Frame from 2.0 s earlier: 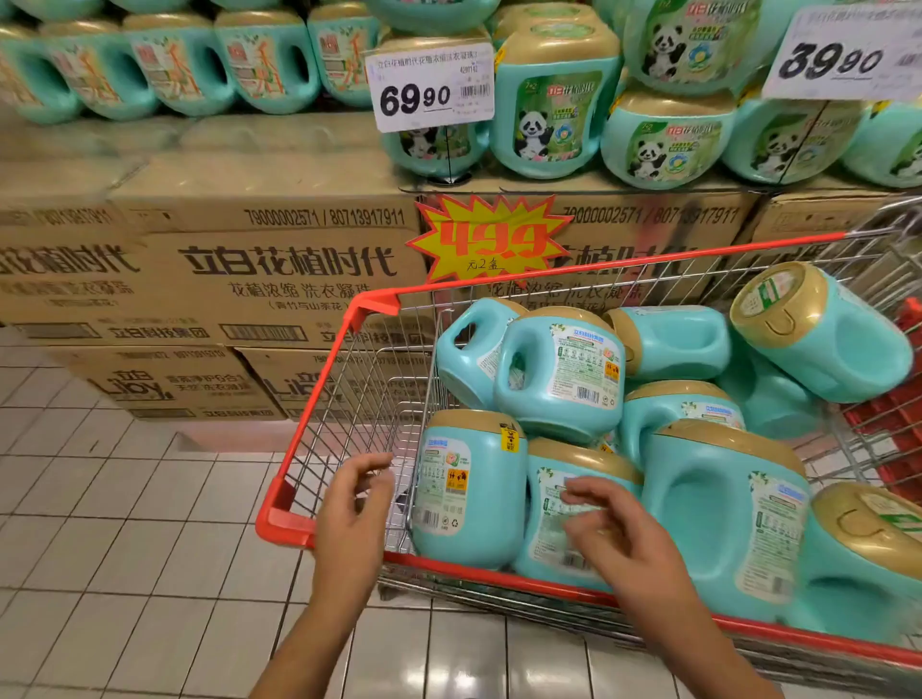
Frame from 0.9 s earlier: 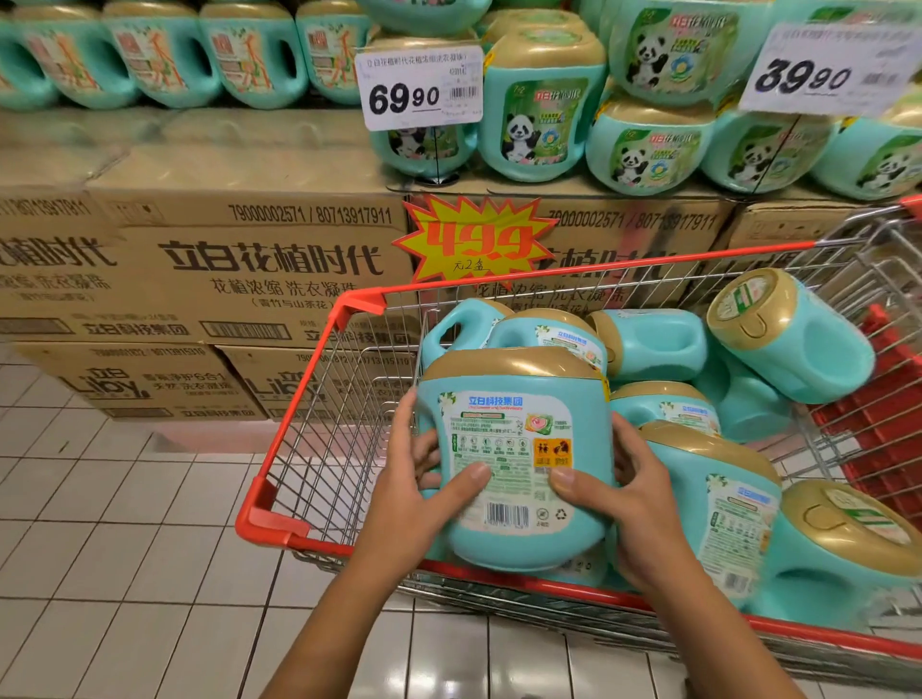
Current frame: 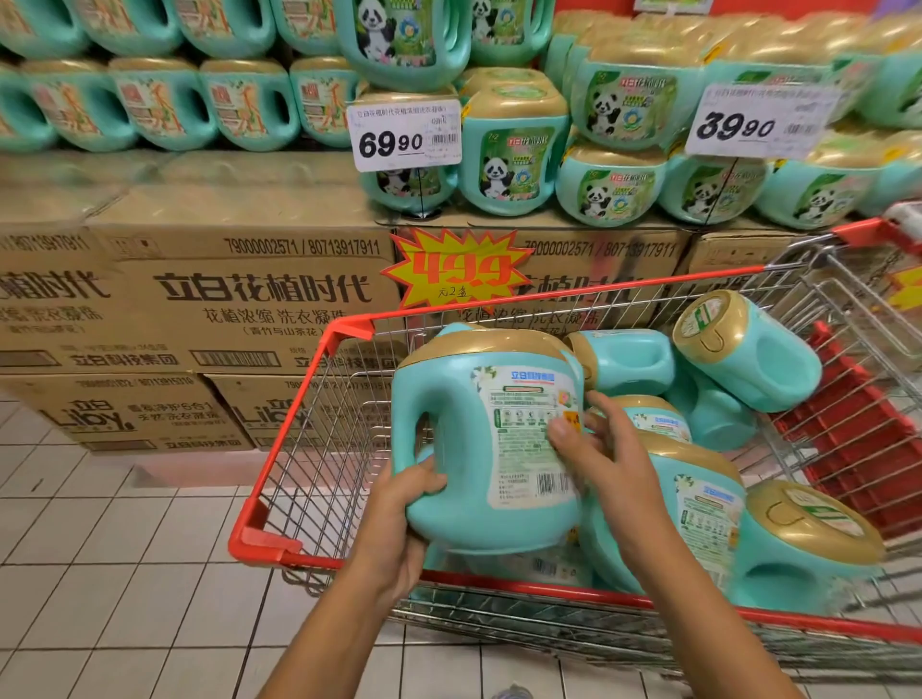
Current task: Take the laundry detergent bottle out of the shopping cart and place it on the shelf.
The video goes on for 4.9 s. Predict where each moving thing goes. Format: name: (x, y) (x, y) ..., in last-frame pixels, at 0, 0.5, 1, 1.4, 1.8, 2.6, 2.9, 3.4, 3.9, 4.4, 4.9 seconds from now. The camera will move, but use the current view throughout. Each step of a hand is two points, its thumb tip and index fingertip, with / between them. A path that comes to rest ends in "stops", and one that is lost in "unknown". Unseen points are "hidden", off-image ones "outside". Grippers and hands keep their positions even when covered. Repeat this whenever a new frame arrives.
teal detergent bottle with gold lid: (487, 440) (512, 436) (510, 459) (518, 465) (439, 471) (99, 367) (145, 276) (228, 167) (302, 153) (340, 143) (352, 139)
left hand: (456, 492)/(469, 447) (551, 531)/(474, 395) (484, 494)/(449, 393) (508, 516)/(424, 395) (379, 489)/(378, 442) outside outside/(22, 196) (127, 130)/(132, 94) (236, 133)/(227, 89) (288, 127)/(263, 99) (297, 117)/(279, 105)
right hand: (541, 423)/(568, 392) (476, 458)/(539, 380) (567, 485)/(530, 405) (588, 434)/(560, 433) (511, 411)/(472, 420) outside/(82, 321) (43, 213)/(132, 223) (161, 133)/(217, 116) (256, 130)/(287, 94) (310, 123)/(347, 103) (322, 119)/(360, 114)

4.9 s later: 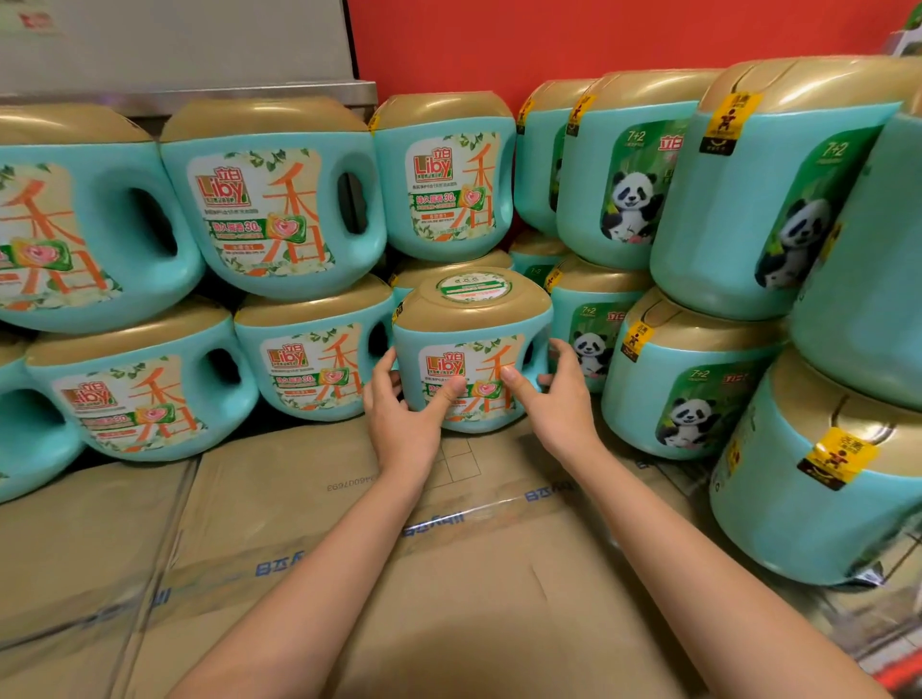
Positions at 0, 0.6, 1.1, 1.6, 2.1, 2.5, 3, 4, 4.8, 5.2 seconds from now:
teal detergent bottle with gold lid: outside outside outside outside outside outside outside outside (472, 564) (345, 489)
left hand: (467, 378)/(398, 348) (477, 478)/(485, 453) outside outside outside outside outside outside outside/(350, 522) (323, 620)/(218, 475)
right hand: (501, 367)/(544, 339) (632, 534)/(626, 511) outside outside outside outside outside unknown

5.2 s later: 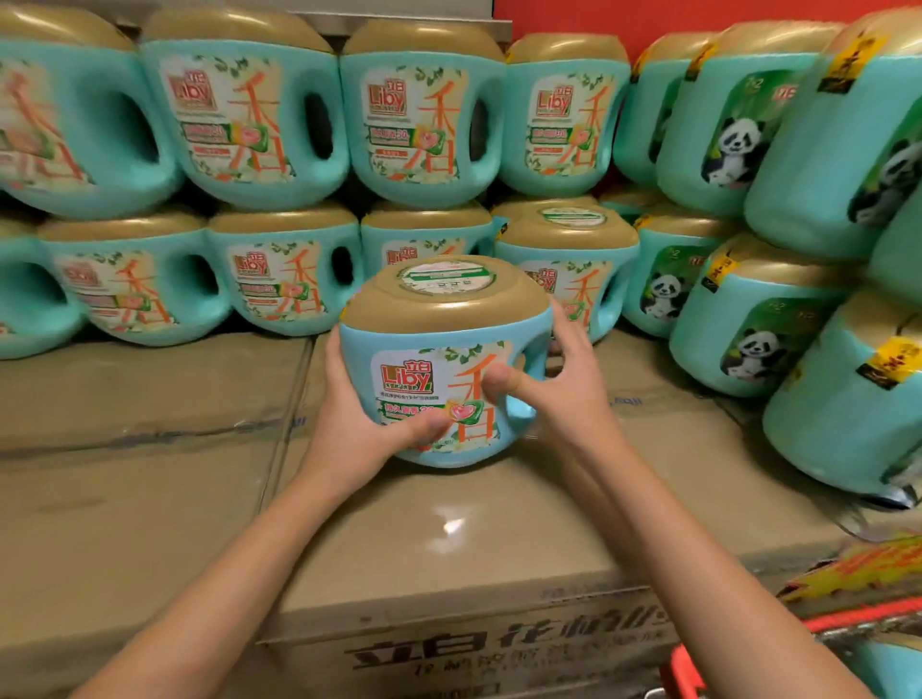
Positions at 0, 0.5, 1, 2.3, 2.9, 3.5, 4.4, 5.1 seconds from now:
teal detergent bottle with gold lid: (447, 360) (424, 300) (425, 291) hidden hidden hidden hidden hidden
left hand: (446, 423)/(365, 318) (427, 349)/(343, 291) (427, 334)/(348, 292) outside/(876, 667) outside outside outside outside
right hand: (478, 370)/(520, 288) (448, 309)/(505, 277) (458, 306)/(500, 286) outside outside outside outside outside

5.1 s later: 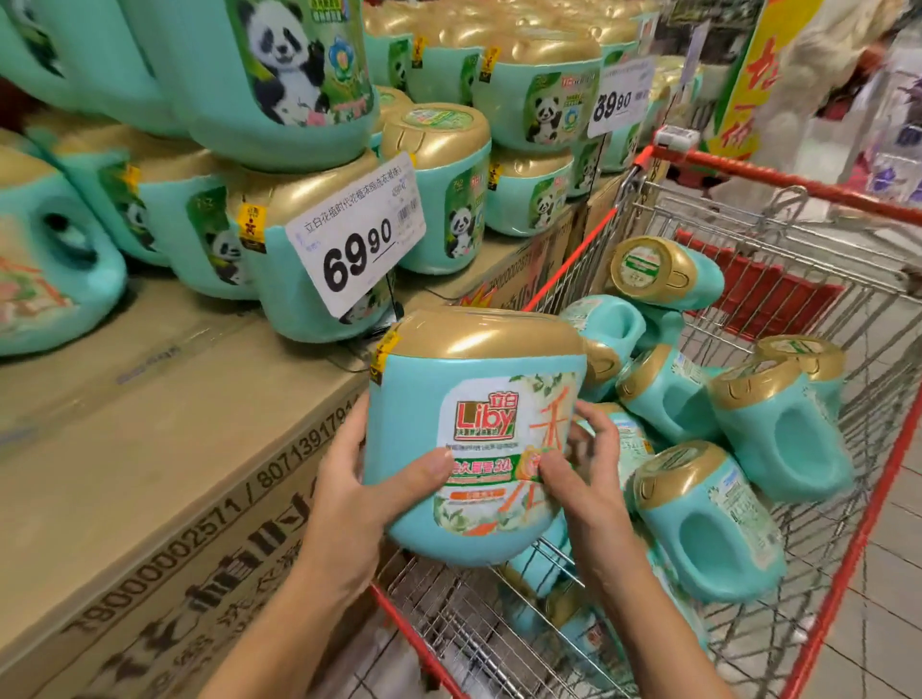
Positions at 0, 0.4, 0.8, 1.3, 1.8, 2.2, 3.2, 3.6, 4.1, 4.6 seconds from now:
teal detergent bottle with gold lid: (475, 435) (140, 511) outside outside outside outside outside stops
left hand: (464, 478)/(429, 389) outside unknown
right hand: (536, 466)/(560, 400) (229, 516)/(298, 381) outside outside outside outside (158, 613)/(105, 625) (519, 604)/(504, 600) (696, 571)/(698, 555) (684, 537)/(759, 556)

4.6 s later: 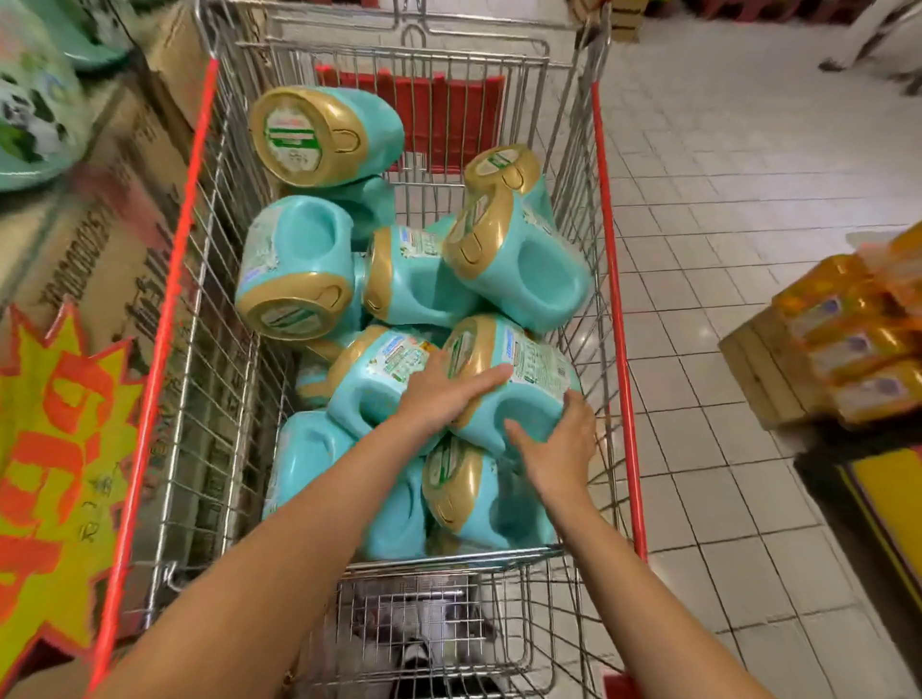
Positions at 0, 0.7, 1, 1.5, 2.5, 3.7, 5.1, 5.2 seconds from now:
teal detergent bottle with gold lid: (511, 382) (471, 433) (465, 454) (470, 469) (451, 554) hidden hidden hidden
left hand: (515, 366)/(451, 352) (440, 411)/(413, 402) (430, 430)/(400, 426) (380, 420)/(403, 423) (364, 593)/(353, 458) unknown
right hand: (508, 424)/(566, 391) (481, 482)/(514, 429) (450, 545)/(454, 512) (440, 508)/(471, 471) (544, 471)/(518, 434) unknown

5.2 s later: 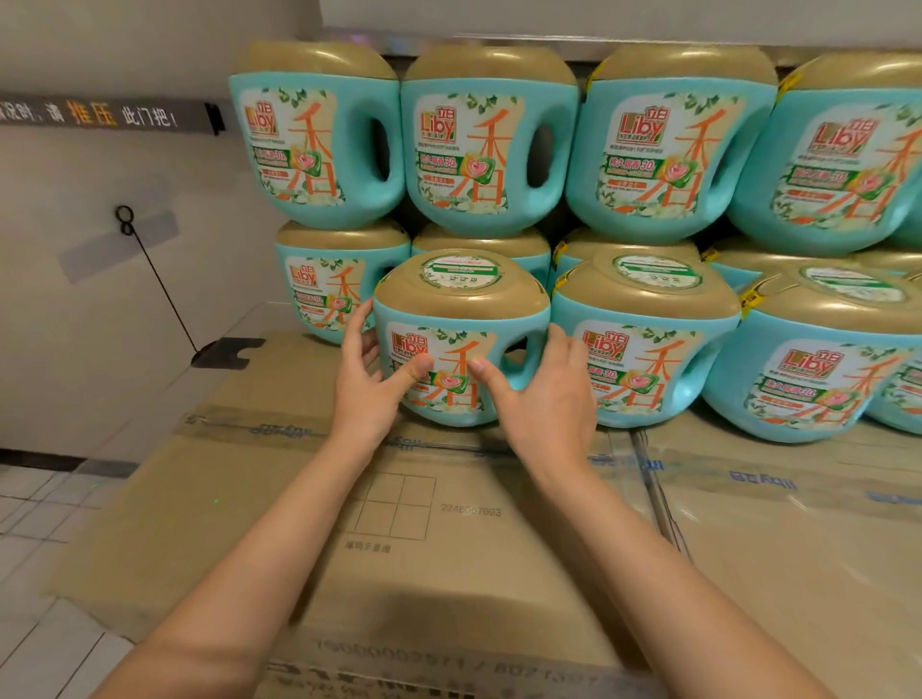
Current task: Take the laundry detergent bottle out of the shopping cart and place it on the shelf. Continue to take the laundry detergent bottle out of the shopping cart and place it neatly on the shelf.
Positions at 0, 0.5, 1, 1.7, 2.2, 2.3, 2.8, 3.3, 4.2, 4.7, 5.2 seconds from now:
teal detergent bottle with gold lid: (644, 334) (644, 334) (638, 339) (731, 382) hidden hidden hidden hidden hidden hidden hidden
teal detergent bottle with gold lid: (461, 337) (461, 327) (461, 329) (554, 377) hidden hidden hidden hidden hidden hidden hidden
left hand: (430, 359)/(373, 302) (440, 348)/(375, 297) (444, 346)/(374, 295) (797, 590)/(825, 575) outside outside unknown
right hand: (471, 353)/(550, 320) (587, 338)/(641, 311) (622, 360)/(690, 345) outside unknown

